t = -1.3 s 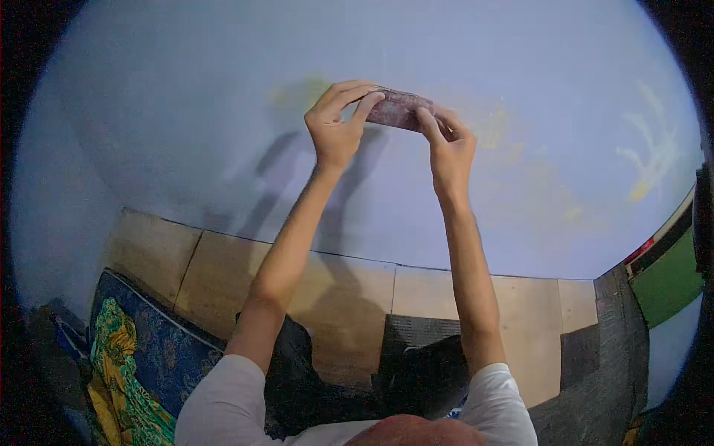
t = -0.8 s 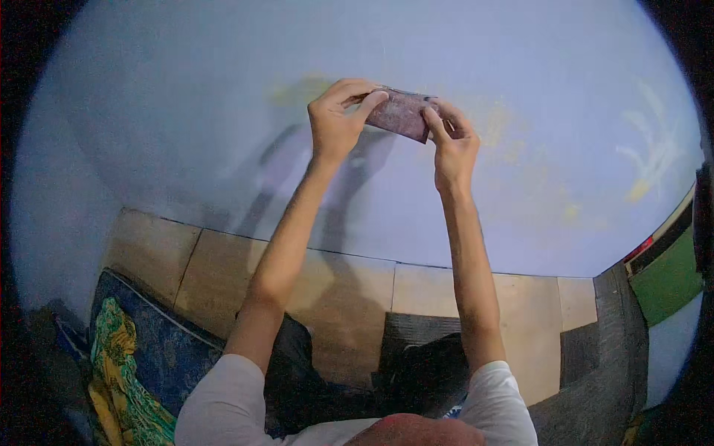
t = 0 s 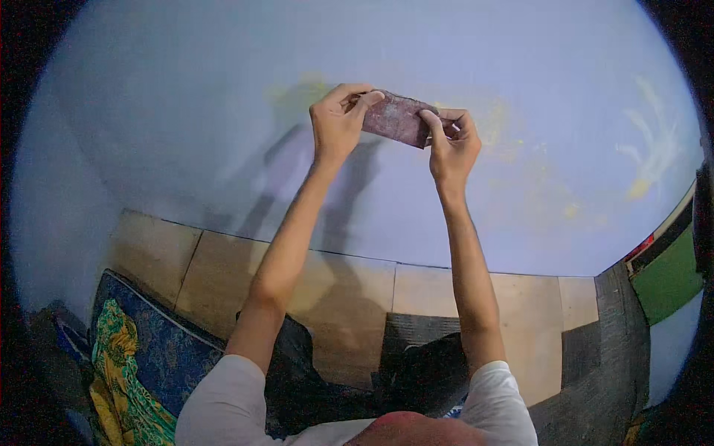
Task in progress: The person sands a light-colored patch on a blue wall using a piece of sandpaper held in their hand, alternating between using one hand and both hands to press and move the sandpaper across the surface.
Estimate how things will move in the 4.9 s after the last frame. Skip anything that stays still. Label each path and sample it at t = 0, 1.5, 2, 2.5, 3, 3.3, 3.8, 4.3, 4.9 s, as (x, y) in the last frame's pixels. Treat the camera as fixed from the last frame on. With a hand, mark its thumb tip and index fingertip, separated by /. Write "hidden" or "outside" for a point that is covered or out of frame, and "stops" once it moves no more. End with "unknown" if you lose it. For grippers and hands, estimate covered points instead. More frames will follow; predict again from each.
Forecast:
folded reddish-brown sandpaper: (398, 118) (394, 133) (394, 134) (399, 143) (407, 127) (398, 123) (442, 92) (433, 96) (435, 102)
left hand: (379, 94)/(375, 90) (389, 117)/(384, 113) (388, 117)/(385, 115) (401, 129)/(394, 124) (391, 123)/(395, 110) (372, 110)/(382, 104) (349, 121)/(333, 64) (348, 119)/(334, 63) (335, 113)/(330, 59)
right hand: (428, 114)/(434, 117) (421, 115)/(419, 120) (416, 117)/(412, 123) (414, 122)/(414, 126) (420, 134)/(407, 112) (405, 129)/(393, 101) (438, 108)/(438, 77) (429, 119)/(430, 83) (435, 123)/(429, 88)

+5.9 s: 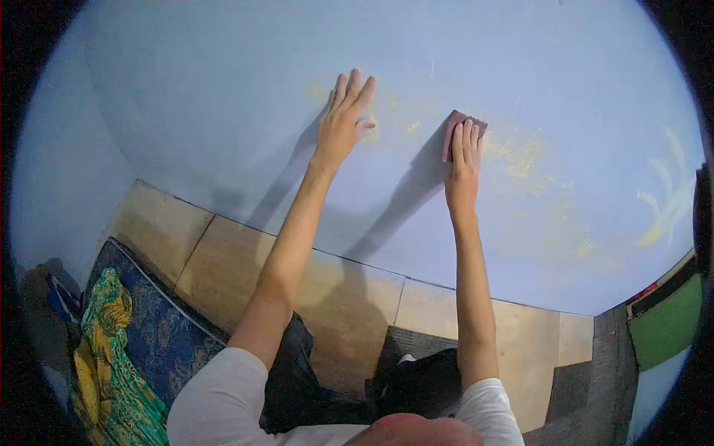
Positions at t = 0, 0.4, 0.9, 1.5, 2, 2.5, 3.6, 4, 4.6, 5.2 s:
folded reddish-brown sandpaper: (463, 137) (438, 171) (426, 188) (443, 151) (434, 163) (435, 154) (439, 138) (433, 156) (433, 140) (425, 168)
right hand: (459, 156)/(461, 124) (432, 184)/(434, 160) (421, 199)/(420, 177) (440, 162)/(437, 138) (430, 172)/(428, 149) (433, 168)/(430, 142) (433, 148)/(434, 121) (428, 166)/(429, 142) (425, 151)/(429, 124) (419, 177)/(421, 154)

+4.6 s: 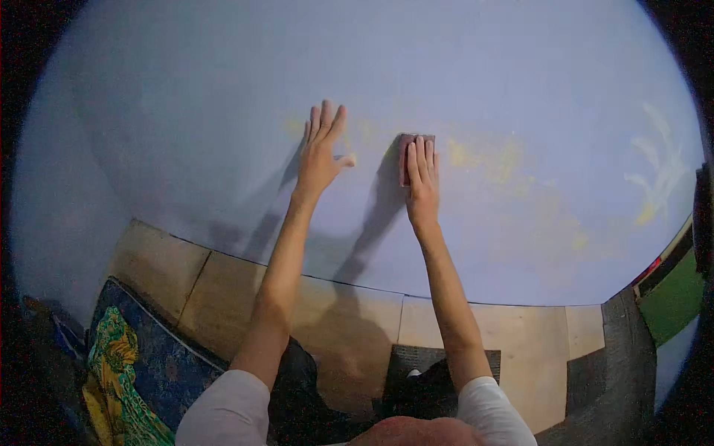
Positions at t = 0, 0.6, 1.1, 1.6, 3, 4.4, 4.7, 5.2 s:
folded reddish-brown sandpaper: (417, 159) (413, 187) (410, 167) (411, 176) (420, 177) (419, 176) (416, 184) (426, 172)
left hand: (351, 162)/(342, 105) (353, 161)/(344, 104) (353, 163)/(344, 107) (352, 159)/(343, 102) outside/(394, 440) outside outside outside
right hand: (411, 172)/(412, 144) (408, 197)/(406, 174) (406, 180)/(405, 153) (408, 187)/(406, 164) (416, 184)/(413, 161) (422, 188)/(412, 163) (416, 195)/(409, 171) (417, 180)/(417, 156)

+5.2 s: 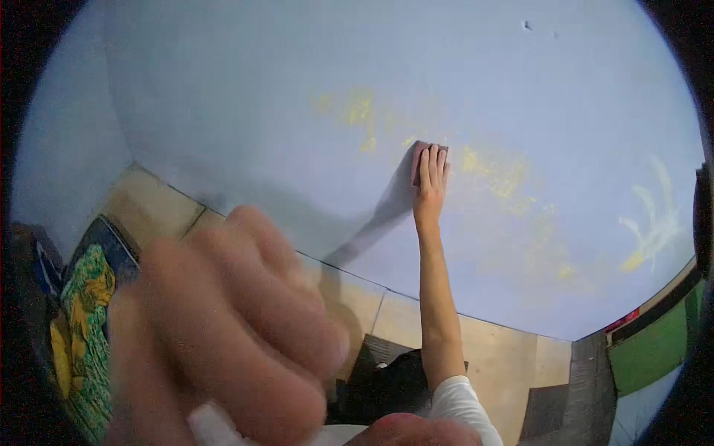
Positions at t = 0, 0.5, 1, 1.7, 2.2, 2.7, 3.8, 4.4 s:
left hand: outside (133, 423)/(161, 404) (176, 444)/(187, 416) (134, 436)/(151, 411) (209, 433)/(213, 401) (213, 402)/(217, 371) (382, 128)/(372, 91) (386, 158)/(373, 99)

